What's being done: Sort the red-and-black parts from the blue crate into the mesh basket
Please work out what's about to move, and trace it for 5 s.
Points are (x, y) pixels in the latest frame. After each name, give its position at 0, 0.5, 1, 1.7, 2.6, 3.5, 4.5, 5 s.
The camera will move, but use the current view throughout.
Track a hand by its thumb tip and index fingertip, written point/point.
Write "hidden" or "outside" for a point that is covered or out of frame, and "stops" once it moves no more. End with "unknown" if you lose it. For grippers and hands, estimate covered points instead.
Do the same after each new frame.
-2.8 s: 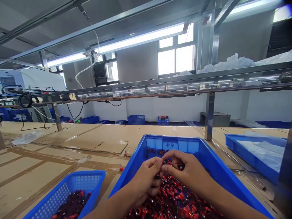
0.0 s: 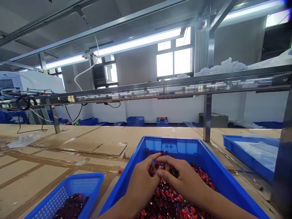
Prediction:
handful of red-and-black parts: (154, 169) (160, 170) (154, 172) (148, 178) (148, 176) (149, 177) (151, 174) (153, 171)
handful of red-and-black parts: (173, 172) (178, 174) (178, 175) (177, 181) (182, 169) (175, 176) (177, 164) (178, 170)
left hand: (160, 169)/(161, 153) (163, 179)/(165, 166) (165, 165)/(164, 172) (158, 170)/(159, 176) (156, 163)/(162, 165) (155, 168)/(161, 166) (156, 157)/(163, 162) (167, 171)/(168, 164)
right hand: (160, 172)/(155, 162) (163, 170)/(158, 164) (164, 176)/(159, 167) (165, 177)/(158, 167) (175, 151)/(172, 166) (159, 179)/(157, 173) (165, 162)/(168, 168) (168, 167)/(160, 161)

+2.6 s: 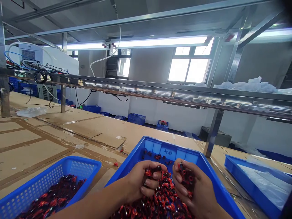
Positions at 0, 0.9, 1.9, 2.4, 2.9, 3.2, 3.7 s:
handful of red-and-black parts: (149, 176) (149, 177) (152, 175) (156, 173) (156, 176) (153, 172) (158, 172)
handful of red-and-black parts: (187, 179) (178, 184) (180, 172) (183, 179) (181, 183) (182, 180) (187, 175)
left hand: (159, 165)/(164, 169) (157, 170)/(163, 169) (160, 159)/(165, 166) (171, 177)/(171, 169) (160, 165)/(168, 165) (159, 164)/(160, 154) (168, 173)/(163, 180)
right hand: (182, 158)/(176, 173) (161, 182)/(160, 175) (168, 167)/(171, 173) (173, 173)/(166, 164) (170, 176)/(164, 166) (172, 174)/(166, 165) (175, 168)/(170, 160)

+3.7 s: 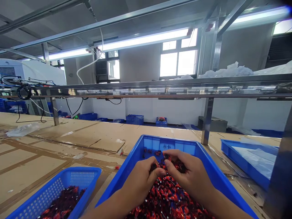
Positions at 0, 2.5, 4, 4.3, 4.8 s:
small red-and-black part: hidden hidden (159, 157) (158, 155) (161, 165)
left hand: (163, 167)/(159, 174) (148, 156)/(152, 159) (158, 160)/(159, 154) (157, 156)/(155, 152) (158, 164)/(159, 161)
right hand: (168, 161)/(163, 154) (151, 169)/(149, 163) (165, 164)/(162, 157) (166, 161)/(164, 154) (164, 166)/(162, 164)

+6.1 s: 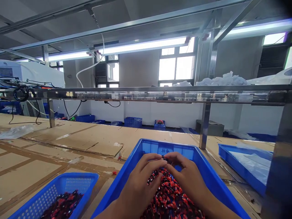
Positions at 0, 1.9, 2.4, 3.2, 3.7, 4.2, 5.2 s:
handful of red-and-black parts: hidden hidden hidden (153, 181) (154, 179) (152, 174) hidden
right hand: (164, 163)/(164, 158) (152, 174)/(161, 187) (35, 197)/(60, 185) (165, 174)/(157, 164) (164, 175)/(158, 163) (160, 167)/(159, 164) (164, 169)/(159, 165)

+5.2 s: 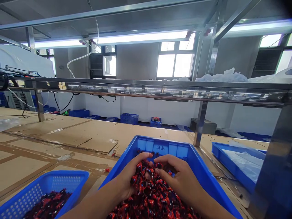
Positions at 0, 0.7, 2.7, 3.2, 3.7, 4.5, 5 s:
handful of red-and-black parts: hidden (141, 177) hidden (142, 176) (144, 179) (146, 180) (146, 180)
right hand: (158, 169)/(153, 164) (153, 181)/(147, 171) (146, 193)/(145, 186) (152, 189)/(148, 186) (156, 187)/(151, 186) (165, 155)/(167, 163) (151, 183)/(153, 178)

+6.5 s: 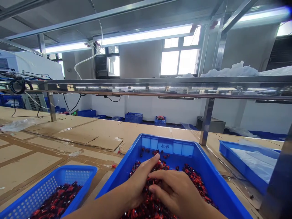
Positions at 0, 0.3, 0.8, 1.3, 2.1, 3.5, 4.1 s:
handful of red-and-black parts: (152, 180) (152, 182) (156, 187) (153, 181) (147, 172) (154, 183) (154, 180)
left hand: (159, 154)/(162, 167) (158, 154)/(162, 166) (163, 159)/(170, 174) (158, 156)/(163, 170) (152, 149)/(155, 158) (160, 155)/(167, 178) (158, 154)/(166, 178)
right hand: (152, 188)/(148, 179) (154, 188)/(148, 180) (163, 175)/(160, 170) (164, 157)/(165, 167) (165, 169)/(158, 163) (163, 165)/(162, 174) (163, 171)/(157, 165)

